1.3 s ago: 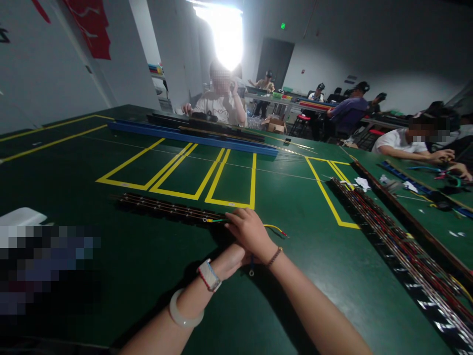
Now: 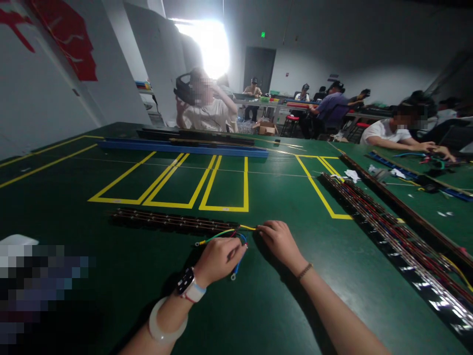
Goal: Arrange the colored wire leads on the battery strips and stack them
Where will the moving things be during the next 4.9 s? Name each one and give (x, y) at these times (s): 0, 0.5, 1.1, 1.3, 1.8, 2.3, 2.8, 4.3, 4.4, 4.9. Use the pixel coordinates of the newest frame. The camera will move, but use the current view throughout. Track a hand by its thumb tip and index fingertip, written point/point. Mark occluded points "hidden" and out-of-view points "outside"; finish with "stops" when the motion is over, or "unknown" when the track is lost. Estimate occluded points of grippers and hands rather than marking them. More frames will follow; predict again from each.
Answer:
short black battery strip with yellow, green and blue leads: (176, 222) (173, 221) (175, 223) (173, 224) (197, 201) (225, 174) stops
long black battery strip with red and blue leads: (377, 244) (377, 244) (377, 244) (377, 244) (377, 244) (377, 244) (377, 244) (334, 246) (297, 234) (183, 214)
left hand: (243, 246)/(239, 256) (193, 215)/(198, 213) (197, 216)/(199, 210) (197, 216)/(199, 211) (201, 218)/(194, 206) (205, 218)/(199, 208) (209, 220)/(203, 210) (214, 223)/(210, 212) (212, 223)/(209, 212) (192, 223)/(191, 211)
right hand: (263, 233)/(258, 227) (229, 236)/(227, 234) (251, 226)/(246, 218) (225, 240)/(232, 226) (243, 201)/(250, 196) (258, 178)/(262, 173) (320, 207)/(324, 201) (328, 247)/(335, 245) (297, 238)/(303, 235) (192, 215)/(198, 210)

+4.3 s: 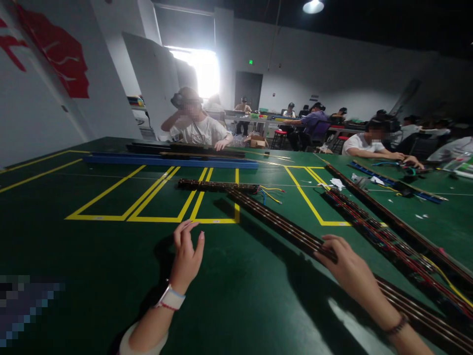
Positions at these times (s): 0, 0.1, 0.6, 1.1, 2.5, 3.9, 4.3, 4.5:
long black battery strip with red and blue leads: (318, 248) (282, 239) (170, 226) (152, 225) (159, 224) (156, 226) stops
left hand: (203, 235)/(200, 224) (202, 235)/(199, 224) (180, 236)/(180, 223) (163, 239)/(160, 231) (259, 240)/(261, 248) (259, 241)/(260, 252) (260, 245)/(253, 263) (260, 241)/(260, 259)
right hand: (318, 253)/(325, 251) (288, 246)/(293, 243) (180, 229)/(187, 223) (195, 223)/(196, 215) (260, 256)/(263, 251) (261, 234)/(260, 231) stops

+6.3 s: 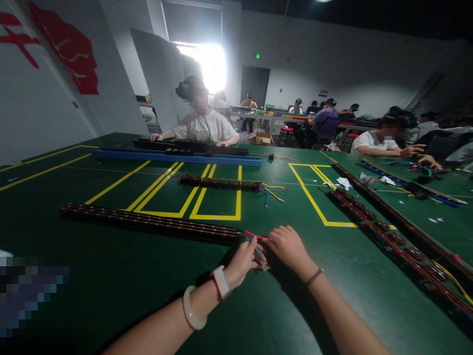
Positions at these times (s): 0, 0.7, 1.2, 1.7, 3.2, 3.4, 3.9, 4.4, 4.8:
left hand: (257, 238)/(262, 249) (258, 239)/(261, 247) (259, 241)/(256, 260) (255, 233)/(259, 250) (256, 236)/(262, 246) (256, 237)/(261, 250) (258, 239)/(263, 244) (264, 244)/(260, 265) (269, 253)/(261, 278)
right hand: (264, 240)/(272, 246) (263, 234)/(270, 238) (262, 238)/(266, 235) (258, 247)/(261, 239) (266, 239)/(274, 244) (265, 232)/(272, 236) (264, 233)/(271, 236) (265, 239)/(264, 229) (259, 250)/(262, 234)

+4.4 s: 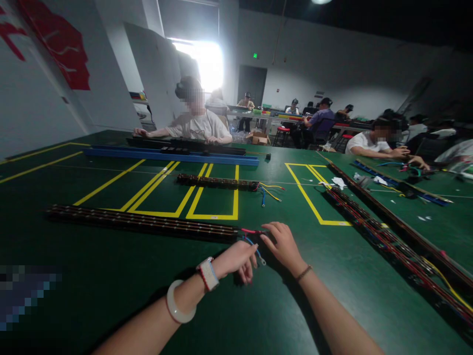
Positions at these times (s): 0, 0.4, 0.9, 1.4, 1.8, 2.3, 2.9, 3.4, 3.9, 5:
left hand: (261, 243)/(257, 264) (266, 251)/(258, 277) (258, 238)/(260, 242) (258, 239)/(259, 247) (257, 238)/(260, 248) (256, 239)/(258, 250) (258, 243)/(254, 261) (255, 236)/(255, 265) (258, 236)/(262, 249) (259, 238)/(260, 246)
right hand: (262, 238)/(262, 228) (256, 249)/(259, 233) (259, 246)/(256, 247) (257, 251)/(261, 249) (261, 239)/(269, 244) (259, 233)/(266, 237) (259, 236)/(266, 240) (253, 259)/(255, 231) (260, 243)/(258, 245) (258, 248)/(263, 251)

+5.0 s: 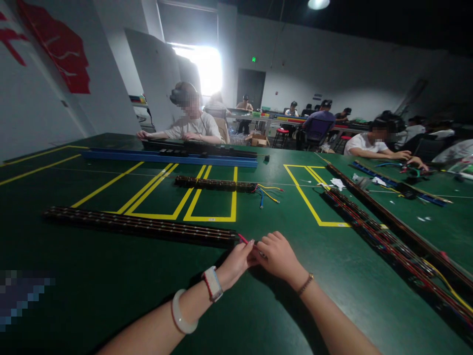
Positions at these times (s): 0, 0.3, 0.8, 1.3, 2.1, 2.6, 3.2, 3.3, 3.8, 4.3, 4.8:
left hand: (256, 241)/(257, 249) (254, 238)/(258, 251) (253, 241)/(257, 252) (252, 241)/(255, 258) (253, 239)/(253, 264) (254, 239)/(260, 251) (257, 243)/(257, 247) (257, 243)/(256, 248) (255, 240)/(257, 249) (254, 241)/(257, 252) (255, 243)/(253, 259)
right hand: (255, 250)/(261, 254) (259, 240)/(265, 244) (257, 234)/(262, 234) (257, 243)/(255, 236) (252, 259)/(253, 233) (256, 246)/(257, 248) (251, 262)/(252, 250) (252, 259)/(255, 251) (257, 247)/(264, 252) (257, 240)/(265, 245) (257, 240)/(264, 246)

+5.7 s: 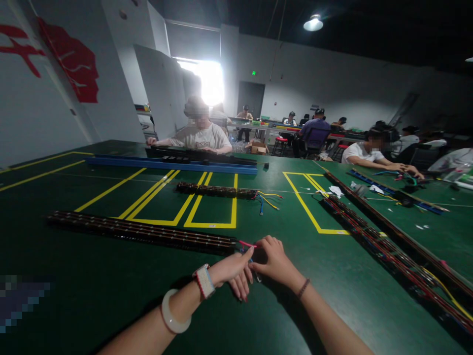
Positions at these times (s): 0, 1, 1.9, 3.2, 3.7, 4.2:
left hand: (252, 249)/(251, 285) (256, 249)/(256, 256) (254, 249)/(259, 259) (253, 243)/(257, 274) (256, 248)/(257, 253) (257, 248)/(258, 256)
right hand: (252, 264)/(256, 249) (255, 261)/(258, 260) (258, 246)/(264, 250) (257, 253)/(258, 251) (256, 258)/(254, 259) (253, 267)/(257, 256)

